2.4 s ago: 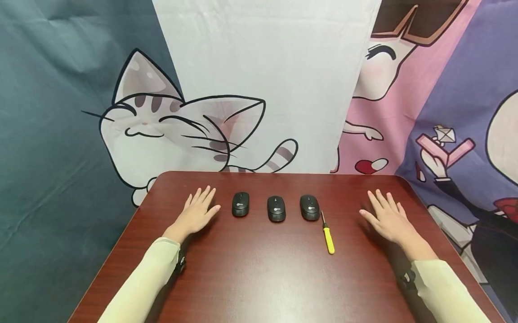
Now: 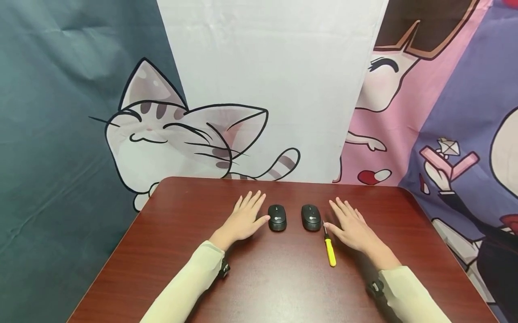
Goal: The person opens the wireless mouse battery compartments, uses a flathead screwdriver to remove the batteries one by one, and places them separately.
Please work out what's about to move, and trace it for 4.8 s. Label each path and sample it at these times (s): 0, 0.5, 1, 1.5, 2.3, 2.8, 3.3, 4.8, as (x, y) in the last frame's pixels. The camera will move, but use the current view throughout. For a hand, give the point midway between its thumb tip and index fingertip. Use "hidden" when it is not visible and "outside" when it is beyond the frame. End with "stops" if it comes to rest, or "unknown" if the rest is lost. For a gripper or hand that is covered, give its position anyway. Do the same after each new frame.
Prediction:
black wireless mouse: (311, 217) (311, 217) (311, 217) (311, 217) (311, 217) (312, 218) (312, 215) (298, 228)
right hand: (329, 215) (324, 216) (320, 217) (317, 219) (314, 221) (314, 221) (313, 217) (303, 225)

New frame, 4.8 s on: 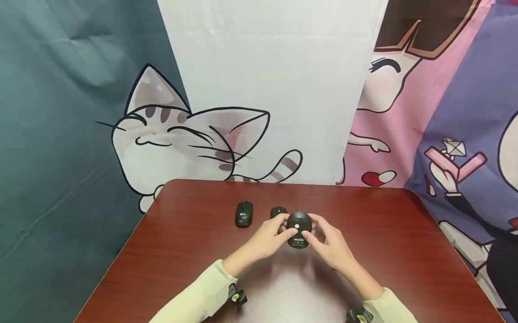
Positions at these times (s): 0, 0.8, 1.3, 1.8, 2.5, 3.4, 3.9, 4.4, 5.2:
black wireless mouse: (299, 230) (293, 249) (292, 256) (290, 259) (292, 261) (292, 262) (293, 263) (292, 264) (291, 267)
black battery cover: (301, 220) (295, 236) (295, 241) (294, 245) (296, 245) (296, 247) (296, 247) (297, 248) (299, 230)
left hand: (296, 226) (291, 245) (291, 250) (289, 243) (291, 244) (292, 256) stops
right hand: (304, 227) (297, 243) (296, 250) (294, 253) (297, 253) (301, 249) (299, 248) (298, 250) (301, 235)

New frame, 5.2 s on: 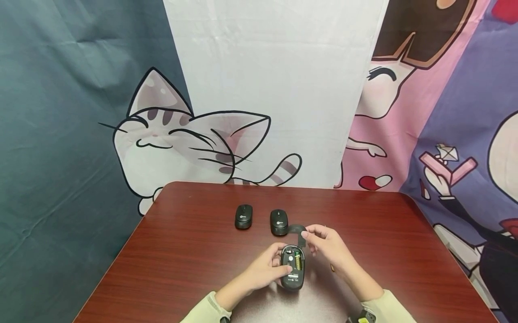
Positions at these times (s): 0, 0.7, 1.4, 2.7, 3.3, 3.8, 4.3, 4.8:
black battery cover: (299, 231) (301, 221) (303, 219) (301, 223) stops
right hand: (302, 237) (304, 225) (305, 222) (305, 228) (306, 228) (307, 223) (316, 224) (326, 231)

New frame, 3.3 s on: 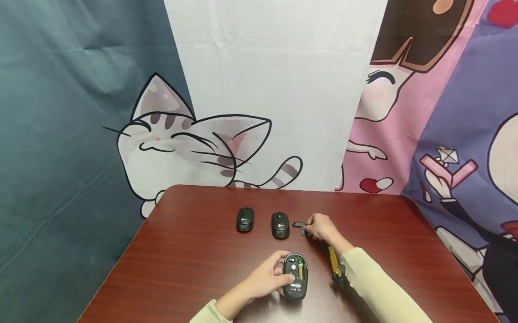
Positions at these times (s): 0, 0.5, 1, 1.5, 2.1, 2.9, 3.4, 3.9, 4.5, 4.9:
black wireless mouse: (295, 275) (295, 274) (290, 269) stops
gold and green battery: (301, 270) (300, 268) (296, 264) (293, 259) (292, 259) (293, 259) (292, 260) stops
left hand: (295, 269) (294, 267) (290, 262) (287, 258) (285, 260) (285, 261) stops
right hand: (307, 230) (308, 225) (317, 226) (326, 233) (331, 242) (334, 251) (334, 255) (333, 258) (331, 259) (336, 259)

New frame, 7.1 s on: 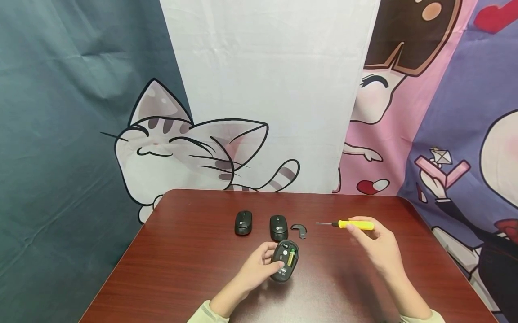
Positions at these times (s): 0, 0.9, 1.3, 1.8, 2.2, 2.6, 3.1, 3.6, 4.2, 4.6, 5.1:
black wireless mouse: (284, 261) (285, 255) (285, 254) (287, 249) (288, 247) (289, 245) stops
yellow-handled flathead screwdriver: (346, 224) (346, 226) (344, 231) (343, 236) (338, 239) (333, 243) (329, 246) (322, 254) (335, 246) (339, 245) (342, 244)
gold and green battery: (291, 257) (292, 255) (293, 254) (294, 252) (296, 250) stops
left hand: (283, 256) (282, 250) (281, 251) (281, 244) (283, 244) (283, 243) (284, 243) stops
right hand: (351, 224) (354, 226) (351, 229) (349, 234) (344, 238) (338, 242) (331, 247) (321, 256) (340, 245) (348, 242) (353, 241)

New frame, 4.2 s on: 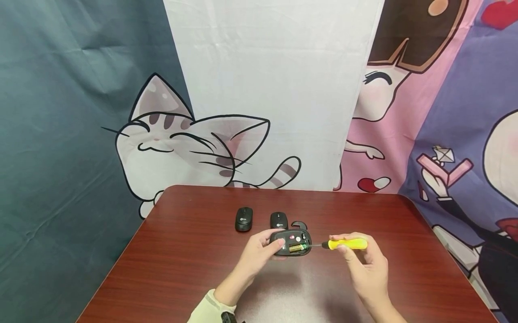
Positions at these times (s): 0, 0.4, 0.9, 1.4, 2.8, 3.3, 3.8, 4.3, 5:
black wireless mouse: (291, 242) (291, 243) (293, 243) (300, 245) (295, 250) (295, 254) (293, 258) stops
yellow-handled flathead screwdriver: (336, 244) (340, 243) (343, 242) (333, 242) (338, 228) (335, 231) (333, 234) (335, 239) (346, 233)
gold and green battery: (298, 248) (298, 247) (300, 249) (307, 251) (303, 254) (303, 259) (301, 262) stops
left hand: (285, 238) (286, 238) (288, 238) (293, 240) (291, 246) (291, 249) (290, 253) stops
right hand: (341, 243) (349, 240) (354, 239) (347, 238) (340, 233) (338, 235) (337, 239) (342, 239) (355, 236)

